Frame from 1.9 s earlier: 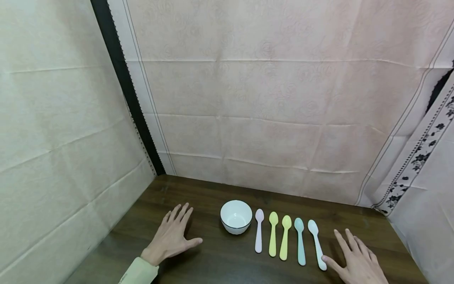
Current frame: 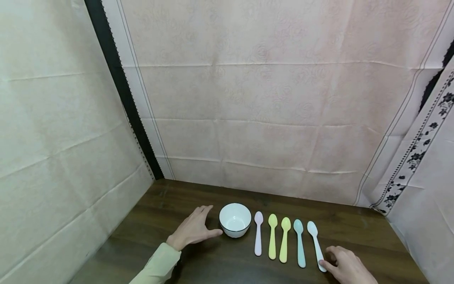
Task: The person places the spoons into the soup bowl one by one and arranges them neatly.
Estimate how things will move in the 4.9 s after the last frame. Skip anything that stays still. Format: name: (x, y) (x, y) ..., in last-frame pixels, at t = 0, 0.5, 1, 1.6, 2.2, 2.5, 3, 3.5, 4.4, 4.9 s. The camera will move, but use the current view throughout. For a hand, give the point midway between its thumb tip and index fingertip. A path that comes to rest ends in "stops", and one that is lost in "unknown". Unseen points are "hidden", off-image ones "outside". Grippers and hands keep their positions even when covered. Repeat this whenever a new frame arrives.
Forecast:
pale blue-white plastic spoon: (316, 245) (316, 245) (316, 245) (316, 245) (315, 245) (315, 244) (315, 245) (317, 242) (308, 239) (301, 238)
left hand: (216, 218) (220, 220) (224, 221) (226, 219) (230, 217) stops
right hand: (320, 260) (316, 260) (316, 261) (317, 261) (316, 261) (316, 261) (317, 260) (318, 257) (310, 253) (304, 253)

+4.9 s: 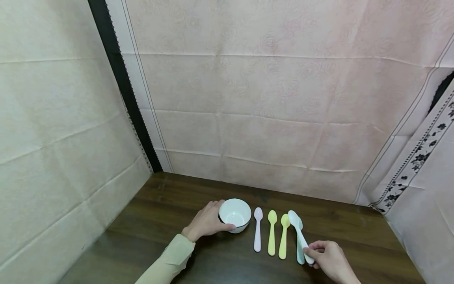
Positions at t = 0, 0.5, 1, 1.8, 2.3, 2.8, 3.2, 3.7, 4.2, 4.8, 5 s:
pale blue-white plastic spoon: (301, 236) (289, 237) (282, 237) (273, 236) (266, 234) (261, 232) (255, 229) (252, 229) (247, 228) (243, 226) (241, 225)
right hand: (303, 250) (292, 252) (285, 253) (276, 251) (267, 248) (261, 246) (256, 240) (253, 240) (248, 238) (243, 234) (242, 233)

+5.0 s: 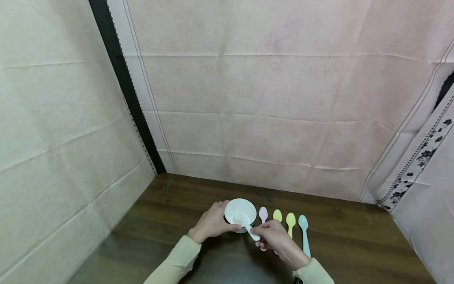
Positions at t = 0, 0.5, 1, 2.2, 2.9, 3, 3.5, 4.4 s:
right hand: (249, 234) (246, 232) (244, 231) (246, 230) (256, 233) (258, 234) (266, 239) (278, 245)

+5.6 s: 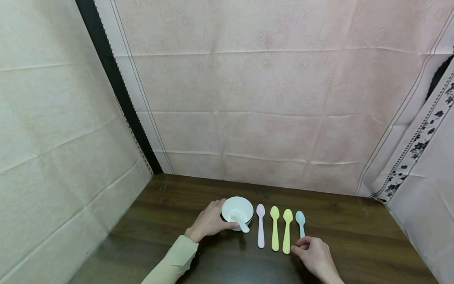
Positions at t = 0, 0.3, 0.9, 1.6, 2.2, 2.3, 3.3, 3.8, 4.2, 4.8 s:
right hand: (291, 247) (295, 246) (301, 245) (303, 248) stops

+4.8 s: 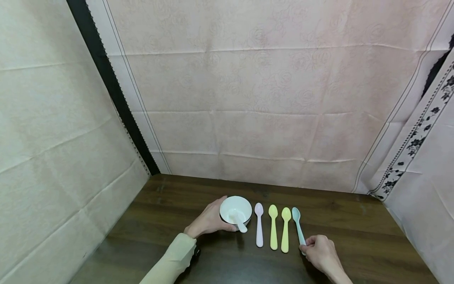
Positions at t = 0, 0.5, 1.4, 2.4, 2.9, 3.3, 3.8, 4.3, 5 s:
teal plastic spoon: (299, 231) (299, 231) (294, 227) (279, 223) (273, 223) (268, 224) (262, 221) (258, 221) (252, 219)
right hand: (300, 248) (300, 248) (295, 243) (281, 238) (275, 238) (271, 237) (266, 236) (261, 234) (255, 231)

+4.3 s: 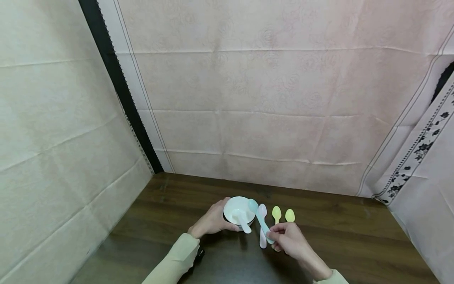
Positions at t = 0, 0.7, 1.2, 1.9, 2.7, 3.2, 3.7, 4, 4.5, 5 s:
teal plastic spoon: (262, 222) (255, 220) (251, 220) (246, 220) stops
right hand: (265, 235) (259, 231) (254, 229) (249, 227) (249, 227) (253, 229) (258, 232) (263, 235) (270, 238) (276, 239)

